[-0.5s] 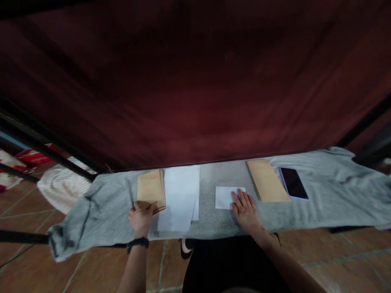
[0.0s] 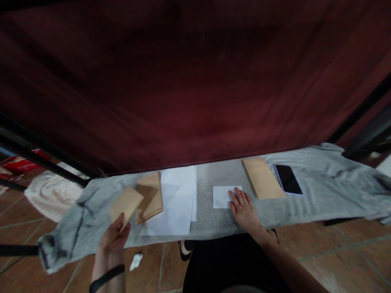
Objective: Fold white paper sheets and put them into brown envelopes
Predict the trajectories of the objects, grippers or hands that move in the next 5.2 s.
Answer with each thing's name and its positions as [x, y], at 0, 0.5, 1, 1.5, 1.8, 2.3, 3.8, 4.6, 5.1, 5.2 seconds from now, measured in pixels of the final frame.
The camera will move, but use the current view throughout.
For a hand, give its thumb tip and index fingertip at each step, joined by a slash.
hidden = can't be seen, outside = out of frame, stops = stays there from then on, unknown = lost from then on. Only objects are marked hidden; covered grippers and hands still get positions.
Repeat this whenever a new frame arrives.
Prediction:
brown envelope: [126, 206] [184, 196] [200, 202] [211, 201] [217, 211] [223, 213] [229, 227] [238, 231] [228, 220] [225, 219]
left hand: [124, 209]/[125, 209] [198, 203]/[192, 202] [214, 210]/[208, 207] [231, 231]/[230, 228] [217, 229]/[219, 198] [221, 227]/[220, 197] [229, 238]/[242, 216] [218, 235]/[236, 216] [213, 230]/[227, 208] [210, 228]/[226, 205]
right hand: [233, 204]/[231, 192] [233, 203]/[231, 192] [222, 200]/[221, 202] [229, 203]/[226, 204] [236, 212]/[231, 212] [239, 215]/[236, 212] unknown

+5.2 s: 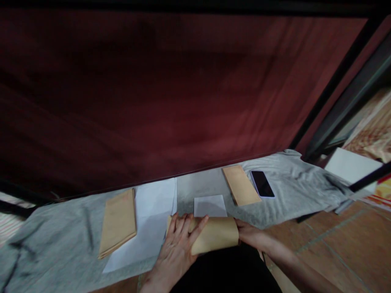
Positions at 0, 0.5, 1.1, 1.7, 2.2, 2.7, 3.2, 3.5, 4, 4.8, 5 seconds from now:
folded white paper sheet: [210, 207] [210, 207] [212, 204] [212, 203] [230, 191] [227, 204] [226, 202] [228, 205] [225, 209] [225, 204] [226, 203]
brown envelope: [205, 234] [178, 221] [175, 220] [176, 222] [179, 221] [182, 221] [184, 218] [186, 220] [191, 219] [194, 219] [194, 218]
left hand: [190, 247]/[206, 218] [171, 233]/[171, 206] [171, 234]/[167, 208] [169, 238]/[167, 211] [174, 237]/[172, 209] [177, 236]/[174, 209] [180, 233]/[177, 207] [182, 234]/[179, 207] [187, 233]/[184, 206] [189, 230]/[188, 205] [189, 230]/[188, 204]
right hand: [223, 232]/[219, 230] [227, 208]/[223, 202] [221, 209]/[224, 202] [222, 210]/[223, 204] [236, 199]/[235, 199] [230, 206]/[232, 212] [231, 200]/[230, 204] [230, 201]/[228, 205] [219, 211]/[216, 213] stops

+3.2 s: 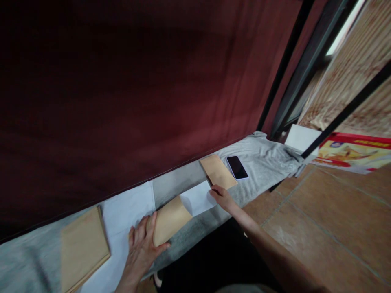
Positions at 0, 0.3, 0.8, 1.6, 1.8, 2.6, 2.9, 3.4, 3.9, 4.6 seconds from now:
folded white paper sheet: [197, 199] [198, 202] [196, 206] [196, 200] [196, 199] [202, 197] [204, 196] [206, 201] hidden hidden
brown envelope: [166, 223] [168, 224] [173, 221] [176, 220] [176, 219] [179, 207] [179, 202] [183, 197] stops
left hand: [163, 239]/[154, 214] [166, 240]/[158, 213] [171, 236]/[163, 211] [173, 233]/[166, 208] [173, 233]/[167, 208] [173, 223]/[167, 204] [183, 222]/[175, 214] [200, 214]/[197, 212] [187, 215]/[183, 213] [184, 183]/[181, 174]
right hand: [210, 192]/[210, 196] [209, 193]/[208, 197] [201, 205]/[198, 208] [198, 206]/[195, 208] [199, 206]/[196, 207] [199, 202]/[199, 204] [200, 200]/[202, 203] [202, 203]/[203, 203] [205, 206]/[202, 200] [201, 218]/[192, 211]

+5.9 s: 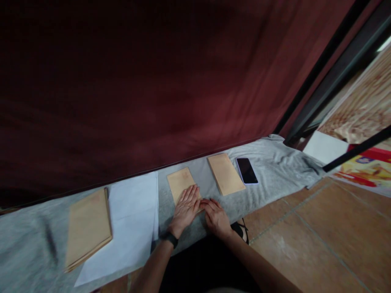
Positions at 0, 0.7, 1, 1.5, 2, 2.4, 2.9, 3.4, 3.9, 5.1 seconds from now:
left hand: [198, 202]/[199, 189] [202, 226]/[201, 209] [197, 225]/[199, 212] [188, 226]/[191, 216] [188, 197]/[188, 187] [189, 191]/[190, 179] [196, 206]/[200, 193] [194, 189]/[195, 179] [194, 219]/[197, 209] [186, 215]/[190, 211]
right hand: [207, 214]/[198, 206] [209, 213]/[200, 205] [208, 215]/[199, 208] [207, 215]/[199, 209] [204, 219]/[196, 214] [204, 219]/[196, 215] [204, 220]/[195, 213] [204, 220]/[196, 214] [202, 214]/[196, 213] [197, 227]/[195, 212]

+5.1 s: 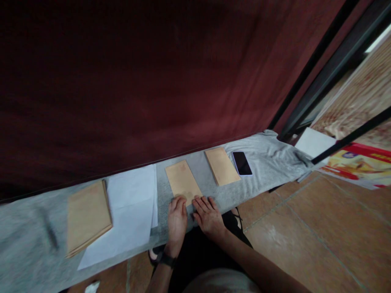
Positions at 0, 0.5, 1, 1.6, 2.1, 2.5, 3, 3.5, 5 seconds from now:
left hand: [183, 204]/[188, 200] [184, 220]/[188, 203] [184, 219]/[185, 205] [180, 200]/[174, 189] [190, 195]/[184, 191] [187, 200]/[184, 197] [182, 194]/[182, 189] [191, 175]/[191, 166] [198, 221]/[195, 202]
right hand: [194, 215]/[192, 202] [187, 217]/[185, 204] [199, 209]/[197, 197] [195, 207]/[195, 196] [196, 191]/[193, 201] [194, 201]/[191, 208] [196, 214]/[191, 203] [196, 214]/[191, 203] [197, 211]/[192, 201]

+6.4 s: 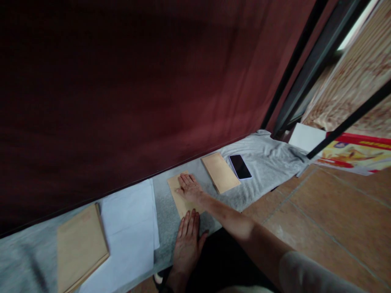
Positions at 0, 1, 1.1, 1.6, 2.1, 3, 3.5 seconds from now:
left hand: [204, 233]/[198, 215] [205, 233]/[199, 215] [205, 233]/[199, 214] [199, 238]/[191, 220] [210, 231]/[202, 212] [205, 236]/[199, 216] [196, 238]/[189, 222]
right hand: [178, 191]/[178, 179] [199, 205]/[198, 192] [199, 215]/[196, 202] [208, 224]/[202, 210] [210, 223]/[204, 210] [205, 230]/[198, 216] [210, 222]/[204, 210]

